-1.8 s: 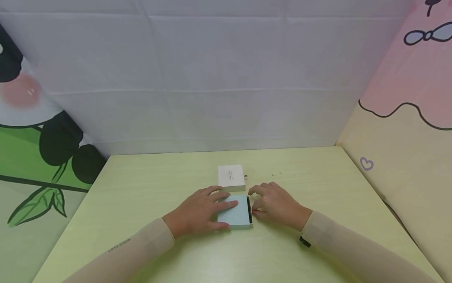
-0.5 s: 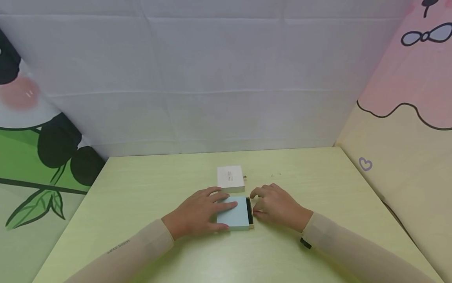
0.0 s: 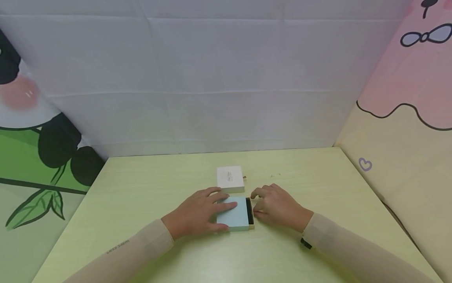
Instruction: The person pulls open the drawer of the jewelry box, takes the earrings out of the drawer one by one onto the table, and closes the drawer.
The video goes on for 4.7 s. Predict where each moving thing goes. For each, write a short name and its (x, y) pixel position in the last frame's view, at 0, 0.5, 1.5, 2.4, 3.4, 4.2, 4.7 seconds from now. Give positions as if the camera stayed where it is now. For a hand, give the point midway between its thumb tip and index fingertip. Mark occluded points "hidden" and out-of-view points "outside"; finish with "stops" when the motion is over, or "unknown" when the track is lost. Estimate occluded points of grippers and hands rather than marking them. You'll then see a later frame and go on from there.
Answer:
right hand: (249, 213) (250, 213) (252, 213) (253, 213) (255, 213) stops

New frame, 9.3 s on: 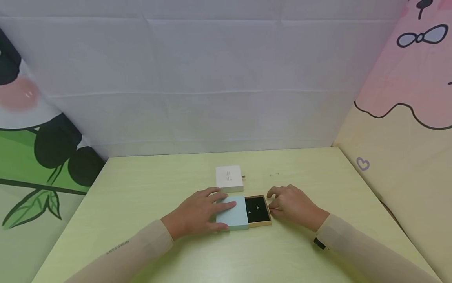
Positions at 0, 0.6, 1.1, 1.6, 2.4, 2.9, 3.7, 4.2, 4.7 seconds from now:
right hand: (265, 210) (266, 208) (263, 202) (259, 202) (255, 205) stops

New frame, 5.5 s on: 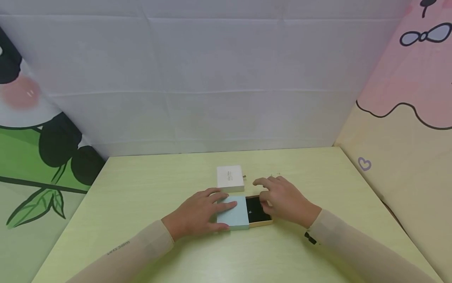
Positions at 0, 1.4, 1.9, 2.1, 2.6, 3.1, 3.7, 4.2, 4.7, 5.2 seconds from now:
small silver stud earring: (261, 202) (269, 198) (272, 197) (272, 198) (275, 197) (278, 196) (280, 197) (281, 198) stops
right hand: (257, 203) (265, 198) (268, 197) (269, 197) (271, 197) (274, 197) (277, 197) (279, 199) stops

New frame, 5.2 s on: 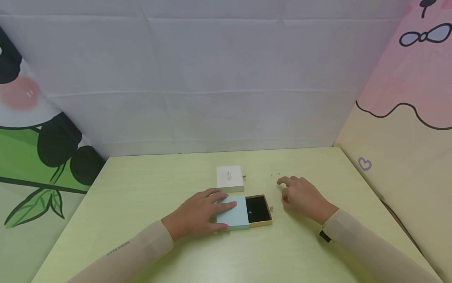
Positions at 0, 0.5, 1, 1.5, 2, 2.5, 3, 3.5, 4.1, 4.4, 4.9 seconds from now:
right hand: (280, 202) (280, 200) (279, 199) (275, 198) (272, 198) (268, 198) (264, 199) (261, 199) (258, 203) (255, 204) (251, 207)

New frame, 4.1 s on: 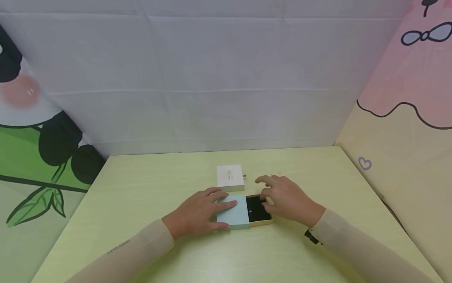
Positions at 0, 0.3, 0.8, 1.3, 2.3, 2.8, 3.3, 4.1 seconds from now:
right hand: (258, 202) (255, 203) (251, 206) (247, 209) (245, 211) (245, 212) (245, 209) (246, 206)

